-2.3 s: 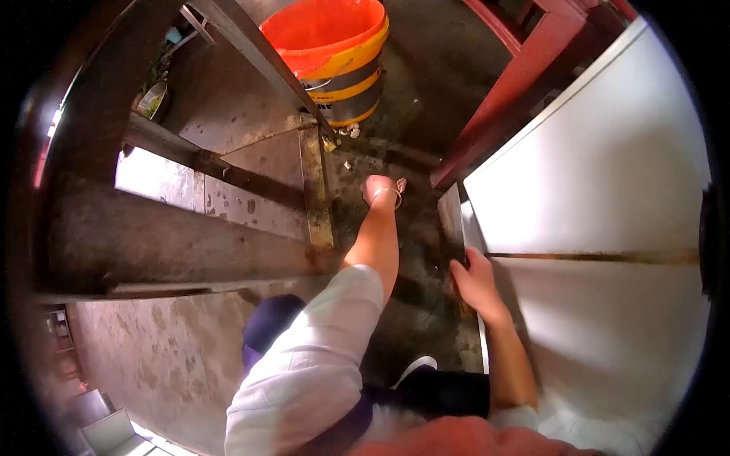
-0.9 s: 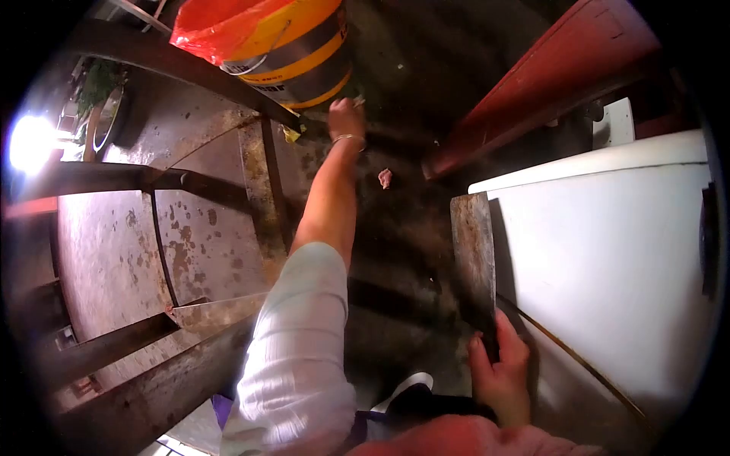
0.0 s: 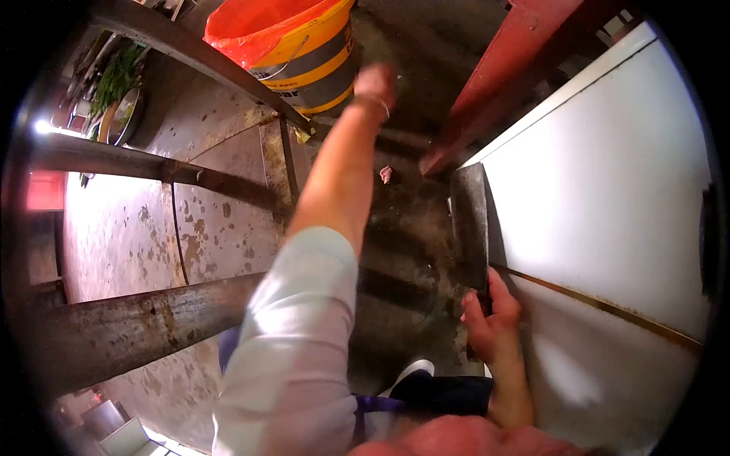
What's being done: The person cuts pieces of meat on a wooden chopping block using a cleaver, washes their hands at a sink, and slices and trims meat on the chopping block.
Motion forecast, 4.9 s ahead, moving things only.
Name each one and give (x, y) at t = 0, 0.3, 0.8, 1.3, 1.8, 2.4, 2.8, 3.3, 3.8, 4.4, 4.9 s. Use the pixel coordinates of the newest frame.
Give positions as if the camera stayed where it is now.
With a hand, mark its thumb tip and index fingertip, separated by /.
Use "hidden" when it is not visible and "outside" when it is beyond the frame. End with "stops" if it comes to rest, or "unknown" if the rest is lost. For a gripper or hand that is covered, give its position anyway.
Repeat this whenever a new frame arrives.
steel cleaver: (471, 231) (460, 231) (454, 242) (459, 236) (395, 306) (391, 376) outside hidden hidden hidden hidden
small pink meat scrap: (387, 174) (379, 158) (389, 174) (381, 162) (390, 113) hidden hidden hidden hidden hidden hidden
left hand: (386, 84)/(387, 80) (384, 170)/(383, 162) (392, 176)/(377, 176) (388, 159)/(393, 164) (394, 114)/(394, 110) (383, 211)/(391, 205) unknown
right hand: (468, 296)/(480, 268) (465, 296)/(472, 268) (460, 305)/(466, 278) (461, 300)/(466, 274) (417, 337)/(421, 329) (384, 429)/(398, 415) unknown

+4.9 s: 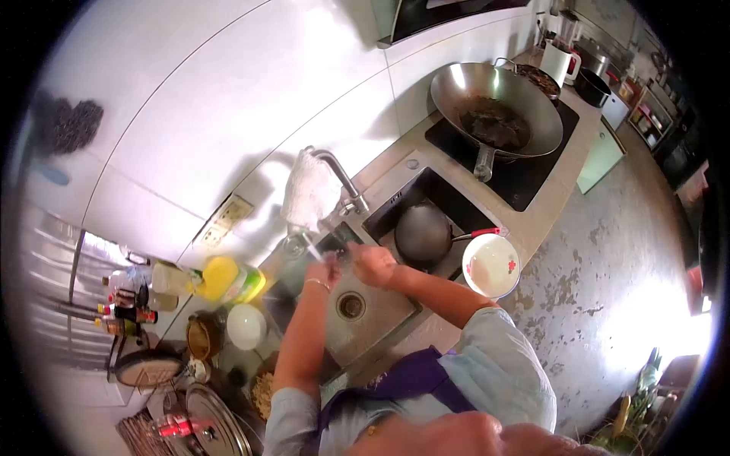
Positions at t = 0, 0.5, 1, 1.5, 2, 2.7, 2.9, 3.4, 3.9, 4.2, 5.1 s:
steel cleaver: (328, 245) (347, 229) (315, 357) outside outside outside outside outside outside stops
left hand: (332, 253)/(333, 258) (331, 309)/(333, 308) (325, 406)/(331, 406) outside outside outside outside outside outside unknown
right hand: (355, 263)/(353, 247) (338, 247)/(344, 229) (351, 374)/(344, 363) outside outside outside outside outside outside stops

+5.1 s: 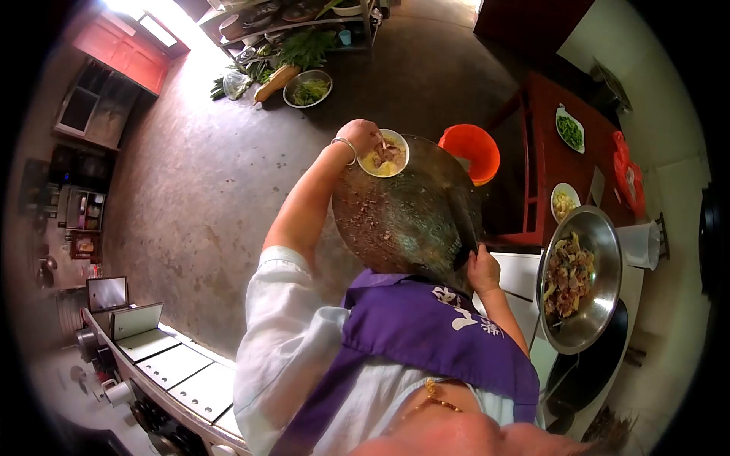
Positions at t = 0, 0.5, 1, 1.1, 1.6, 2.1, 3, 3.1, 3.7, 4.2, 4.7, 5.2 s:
left hand: (377, 140)/(378, 137) (381, 138)/(382, 133) (390, 158)/(386, 155) (392, 153)/(386, 151) (385, 136)/(379, 130) (383, 139)/(380, 145) (385, 128)/(386, 128) (387, 132)/(387, 130) (378, 126)/(378, 126) (374, 117)/(374, 115) (395, 157)/(393, 151) (382, 149)/(380, 142)

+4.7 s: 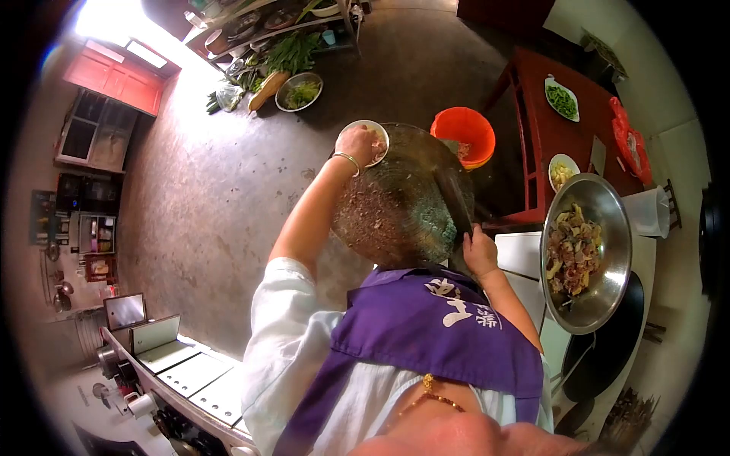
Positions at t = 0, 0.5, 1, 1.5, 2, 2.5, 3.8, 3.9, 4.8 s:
steel cleaver: (454, 201) (455, 200) (456, 200) (447, 207) (436, 206) (424, 222) (431, 213) (433, 210) (423, 200)
large reddish piece of meat: (376, 146) (368, 145) (393, 161) (410, 205) (409, 208) (397, 206) (385, 206) (394, 198) (407, 198)
left hand: (374, 145)/(373, 140) (362, 139)/(360, 133) (387, 151)/(387, 148) (405, 201)/(402, 193) (407, 222)/(400, 212) (390, 218)/(387, 213) (389, 211)/(386, 200) (397, 205)/(393, 192) (411, 206)/(409, 200)
right hand: (466, 234)/(471, 227) (467, 234)/(472, 226) (468, 234)/(473, 228) (463, 239)/(467, 234) (458, 236)/(462, 232) (448, 251)/(451, 245) (451, 245)/(457, 242) (452, 241)/(457, 239) (435, 226)/(442, 227)

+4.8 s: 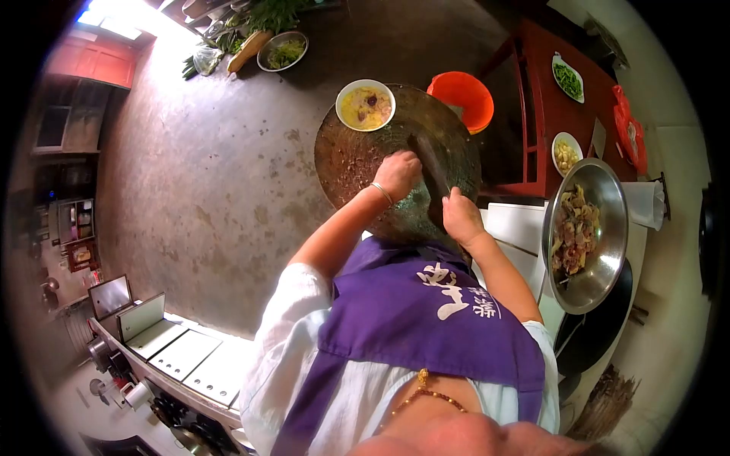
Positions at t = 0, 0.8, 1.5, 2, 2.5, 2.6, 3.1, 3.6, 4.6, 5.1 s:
steel cleaver: (431, 170) (463, 181) (466, 182) (469, 183) (471, 183) (471, 183) (474, 183) (476, 197) (462, 182) (462, 182)
large reddish piece of meat: (415, 168) (427, 162) (417, 172) (428, 187) (421, 186) (430, 191) (455, 171) hidden hidden hidden
small dark piece of offal: (371, 100) (371, 100) (371, 100) (371, 100) (371, 100) (371, 100) (371, 100) (371, 100) (371, 100) (356, 93)
left hand: (417, 175)/(416, 170) (420, 162)/(417, 157) (417, 165)/(411, 162) (432, 183)/(429, 180) (421, 181)/(423, 177) (431, 188)/(431, 184) (461, 164)/(461, 156) (605, 223)/(606, 214) (369, 103)/(372, 100) (362, 95)/(355, 88)
right hand: (444, 199)/(450, 200) (473, 214)/(478, 213) (475, 217)/(479, 218) (475, 217)/(478, 216) (473, 217)/(478, 218) (473, 217)/(478, 218) (476, 219)/(479, 217) stops

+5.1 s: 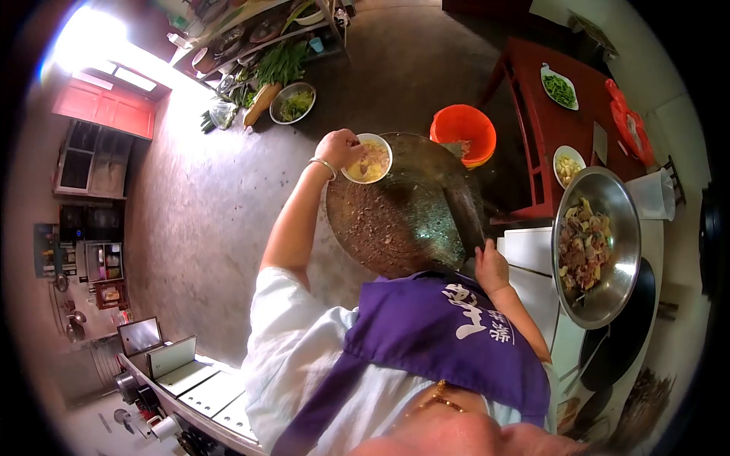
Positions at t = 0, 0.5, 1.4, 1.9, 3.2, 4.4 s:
steel cleaver: (463, 219) (469, 215) (466, 220) (464, 219) (444, 236) (458, 216)
small dark piece of offal: (356, 148) (516, 187) hidden hidden hidden hidden
small reddish strip of meat: hidden hidden (366, 163) (371, 160) (423, 230) (431, 234)
left hand: (361, 150)/(354, 143) (525, 183)/(523, 183) (353, 156)/(352, 156) (364, 160)/(365, 156) (417, 241)/(429, 232) (423, 239)/(426, 234)
right hand: (477, 250)/(485, 245) (479, 250)/(485, 252) (479, 249)/(486, 246) (475, 251)/(483, 249) (470, 264)/(475, 258) (476, 247)/(483, 243)

